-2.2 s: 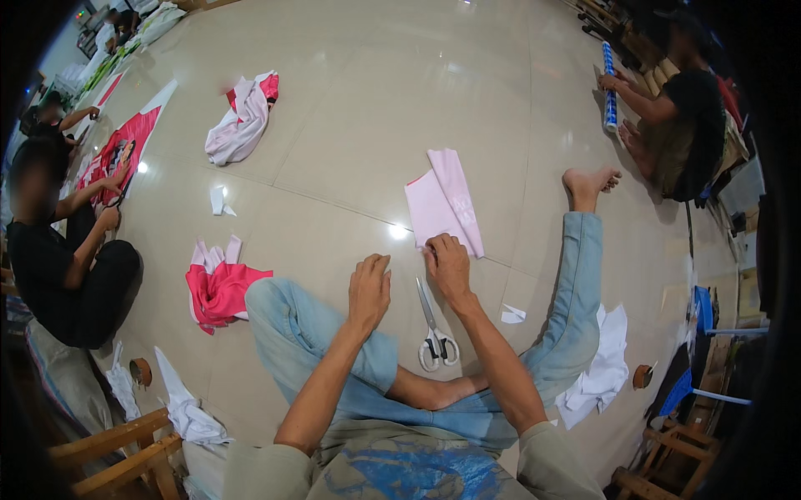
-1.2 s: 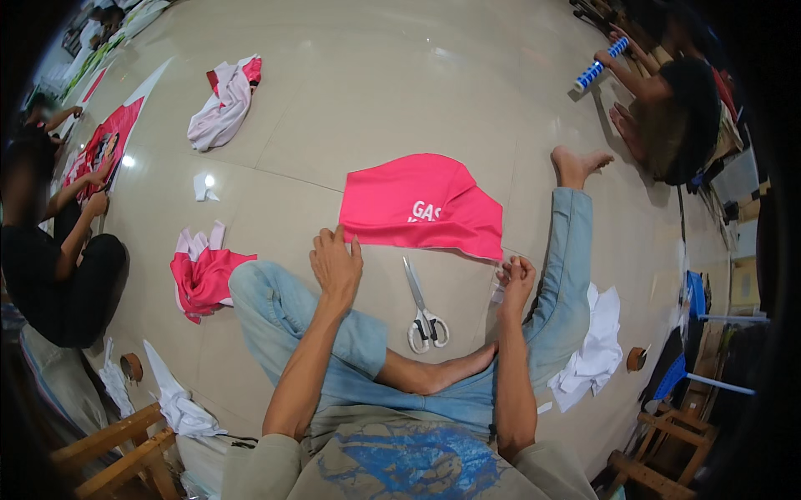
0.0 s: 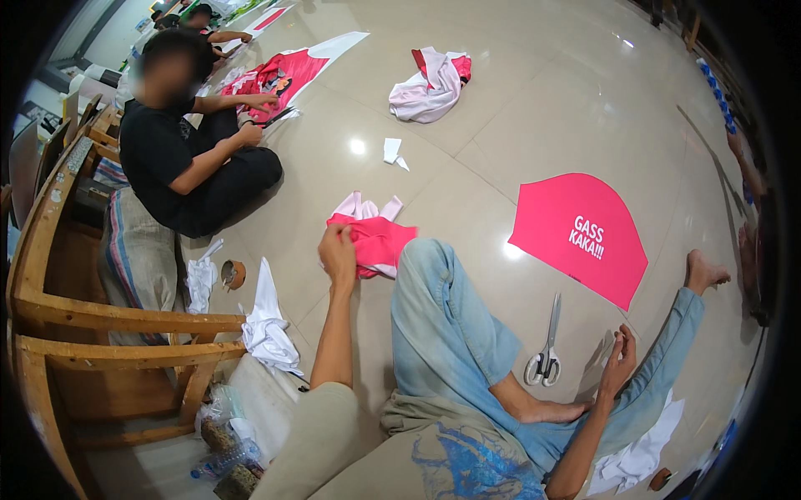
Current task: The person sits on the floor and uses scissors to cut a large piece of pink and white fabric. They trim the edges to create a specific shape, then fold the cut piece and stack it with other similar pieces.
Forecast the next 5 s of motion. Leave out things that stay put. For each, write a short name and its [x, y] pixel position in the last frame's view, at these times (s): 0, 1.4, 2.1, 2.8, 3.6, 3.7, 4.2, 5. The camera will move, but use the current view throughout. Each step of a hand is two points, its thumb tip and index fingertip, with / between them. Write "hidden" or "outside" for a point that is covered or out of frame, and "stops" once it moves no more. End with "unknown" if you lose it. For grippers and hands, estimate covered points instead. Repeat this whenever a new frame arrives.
pink sleeve panel printed GASS KAKA: [376, 240] [357, 236] [522, 331] [522, 332] [514, 338] [511, 336] [497, 306] [607, 238]
left hand: [344, 231]/[341, 231] [363, 149]/[367, 150] [568, 413]/[573, 397] [537, 405]/[536, 395] [479, 376]/[476, 367] [474, 361]/[472, 351] [400, 254]/[398, 266] [507, 175]/[504, 177]
right hand: [622, 337]/[624, 327] [561, 321]/[565, 302] [601, 336]/[571, 318] [548, 351]/[556, 320] [524, 373]/[536, 346] [519, 357]/[530, 332] [584, 335]/[587, 318] [661, 332]/[665, 315]

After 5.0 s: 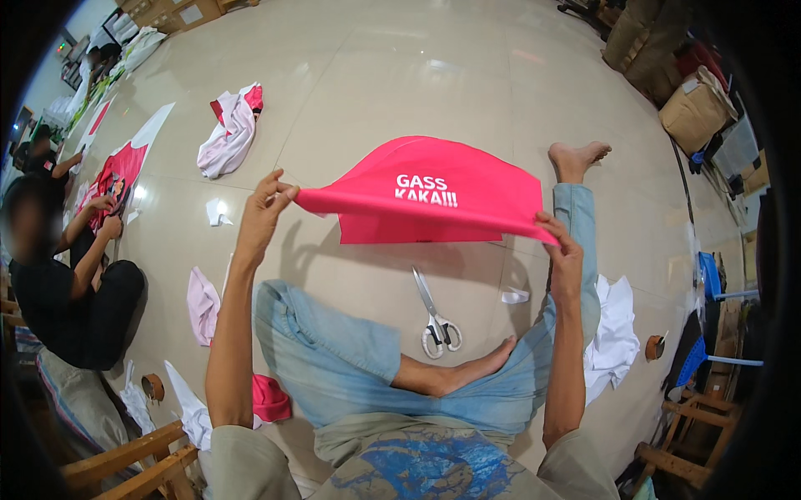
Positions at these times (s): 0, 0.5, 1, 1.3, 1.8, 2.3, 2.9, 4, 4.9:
pink sleeve panel printed GASS KAKA: [423, 190] [418, 220] [430, 225] [416, 229] [369, 234] [403, 205] stops
plain pink sleeve panel: [270, 399] [270, 399] [270, 399] [270, 399] [270, 399] [270, 399] [189, 380] [413, 249] [472, 210]
left hand: [295, 190]/[297, 192] [323, 251]/[315, 235] [356, 257]/[359, 241] [370, 252]/[374, 242] [395, 250]/[378, 227] [296, 328]/[277, 312] [168, 375]/[154, 368] [329, 263]/[320, 261] [378, 120]/[388, 139]
right hand: [542, 240]/[537, 222] [514, 275]/[514, 259] [534, 257]/[536, 256] [495, 227]/[493, 214] [431, 270]/[436, 255] [466, 291]/[465, 281] [380, 327]/[375, 295] [490, 268]/[496, 282] [521, 276]/[493, 261]

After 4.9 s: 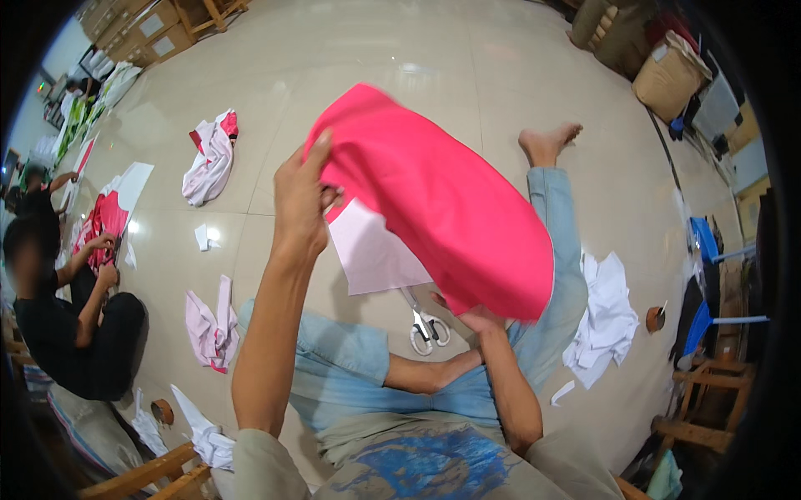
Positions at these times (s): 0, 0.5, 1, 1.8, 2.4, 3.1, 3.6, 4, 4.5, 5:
plain pink sleeve panel: [438, 206] [385, 243] [391, 241] [363, 256] [373, 257] [398, 241] [366, 183] [384, 227] stops
left hand: [328, 135]/[342, 150] [322, 270]/[328, 271] [318, 280]/[311, 269] [338, 283]/[348, 300] [337, 284]/[341, 291] [332, 229]/[326, 217] [322, 212]/[322, 199] [353, 272]/[347, 253] [355, 282]/[348, 260] [364, 274]/[360, 257]
right hand: [499, 265]/[470, 253] [485, 249]/[475, 258] [478, 254]/[483, 255] [348, 309]/[339, 287] [416, 274]/[424, 275] [466, 191]/[468, 182] [439, 200]/[436, 195] [434, 259]/[431, 247] [438, 259]/[443, 247] [420, 241]/[425, 235]

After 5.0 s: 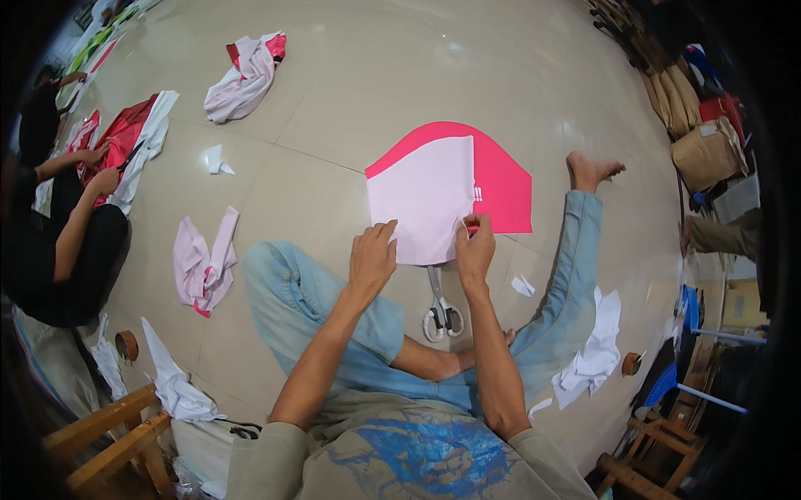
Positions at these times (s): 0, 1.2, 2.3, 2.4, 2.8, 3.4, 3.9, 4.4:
pink sleeve panel printed GASS KAKA: hidden [399, 195] [300, 150] [317, 147] [307, 154] stops
plain pink sleeve panel: [210, 265] [210, 265] [210, 265] [210, 265] [204, 258] [423, 177] [439, 197] [426, 208]
left hand: [394, 241]/[395, 223] [376, 222]/[366, 225] [329, 144]/[295, 133] [325, 156]/[296, 139] [213, 255]/[209, 256] [436, 194]/[426, 179] [407, 243]/[402, 222] [434, 207]/[420, 223]
right hand: [460, 225]/[466, 221] [441, 202]/[456, 177] [456, 198]/[479, 175] [455, 194]/[477, 172] [473, 229]/[484, 208] [411, 257]/[414, 223] [431, 249]/[425, 249] [422, 230]/[423, 225]

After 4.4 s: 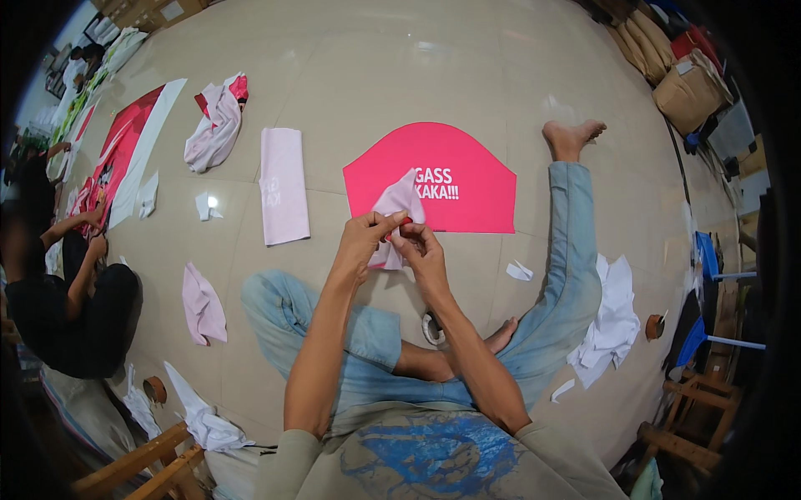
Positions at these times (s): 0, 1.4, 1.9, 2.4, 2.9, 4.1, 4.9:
plain pink sleeve panel: [398, 215] [427, 263] [456, 253] [419, 280] stops
plain pink sleeve panel: [203, 306] [203, 306] [203, 306] [200, 296] [208, 330] [327, 356] [344, 374]
left hand: [403, 213]/[394, 231] [387, 235]/[391, 249] [328, 272]/[328, 283] [202, 303]/[190, 299] [177, 318]/[195, 312] [308, 359]/[305, 352] [349, 420]/[350, 409]
right hand: [398, 237]/[400, 232] [469, 252]/[457, 252] [576, 267]/[565, 256] [549, 291]/[553, 282] [463, 293]/[459, 284] [320, 331]/[317, 316] [375, 358]/[379, 345]

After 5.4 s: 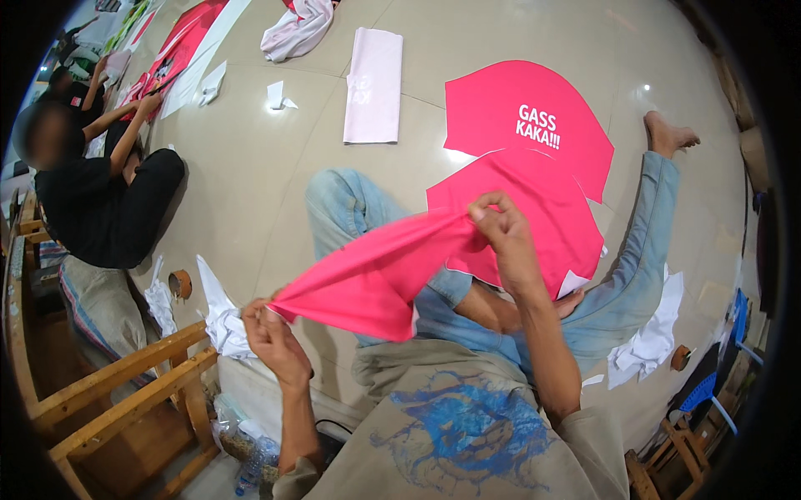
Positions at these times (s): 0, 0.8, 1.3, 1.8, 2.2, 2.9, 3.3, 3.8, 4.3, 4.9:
plain pink sleeve panel: [369, 278] [444, 262] [466, 261] [463, 173] [441, 162] [572, 140] [540, 169] [509, 162] [496, 166] [491, 160]
left hand: [267, 306]/[262, 296] [362, 225]/[356, 214] [437, 238]/[434, 190] [357, 121]/[384, 91] [354, 203]/[360, 179] [453, 113]/[439, 91] [464, 185]/[467, 162] [462, 176]/[465, 177] [455, 182]/[443, 176] [440, 158]/[431, 158]
right hand: [472, 213]/[472, 210] [530, 231]/[544, 205] [514, 252]/[512, 215] [542, 228]/[503, 207] [518, 200]/[497, 180] [647, 195]/[641, 185] [610, 214]/[606, 207] [491, 187]/[488, 167] [572, 179]/[577, 175] [601, 145]/[603, 141]

